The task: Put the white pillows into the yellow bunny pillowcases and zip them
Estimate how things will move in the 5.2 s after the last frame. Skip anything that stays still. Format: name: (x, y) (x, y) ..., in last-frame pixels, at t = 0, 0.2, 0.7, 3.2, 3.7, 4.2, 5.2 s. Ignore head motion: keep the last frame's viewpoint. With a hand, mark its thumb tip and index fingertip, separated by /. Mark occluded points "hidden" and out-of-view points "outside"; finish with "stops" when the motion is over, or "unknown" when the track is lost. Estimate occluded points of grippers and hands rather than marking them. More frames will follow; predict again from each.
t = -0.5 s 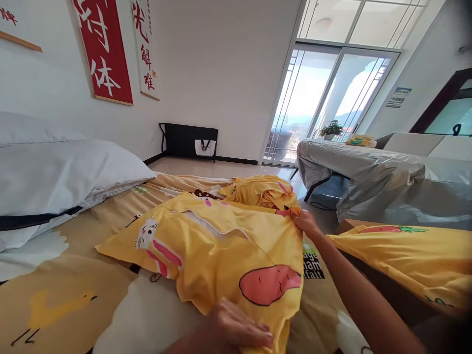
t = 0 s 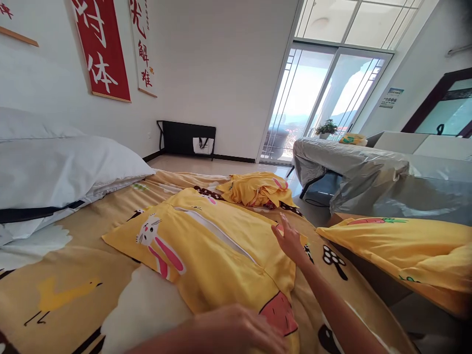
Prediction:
yellow bunny pillowcase: (218, 256) (218, 256) (218, 256) (194, 272) (188, 264) (183, 256) (187, 259)
white pillow: (218, 234) (218, 234) (218, 234) (202, 228) (193, 225) (184, 222) (194, 225)
right hand: (273, 230)/(279, 214) (245, 268)/(245, 244) (278, 312)/(278, 292) (280, 328)/(279, 300) unknown

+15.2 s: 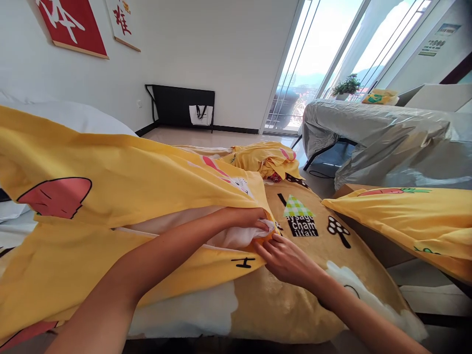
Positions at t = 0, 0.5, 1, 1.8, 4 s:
yellow bunny pillowcase: (144, 202) (150, 202) (153, 198) (148, 201) (151, 202)
left hand: (271, 228)/(265, 229) (222, 239)/(234, 231) (216, 218)/(222, 214) (234, 244)/(237, 237) unknown
right hand: (268, 254)/(256, 247) (262, 250)/(259, 250) (265, 252)/(264, 255) (276, 255)/(272, 257) (274, 236)/(275, 244)

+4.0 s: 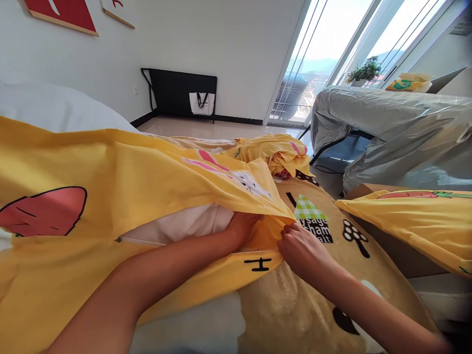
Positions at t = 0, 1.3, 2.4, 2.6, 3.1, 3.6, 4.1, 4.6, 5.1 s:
yellow bunny pillowcase: (144, 206) (151, 206) (163, 205) (163, 206) (162, 210) (164, 212) (165, 208) (165, 206) (162, 202)
white pillow: hidden (189, 220) (201, 226) stops

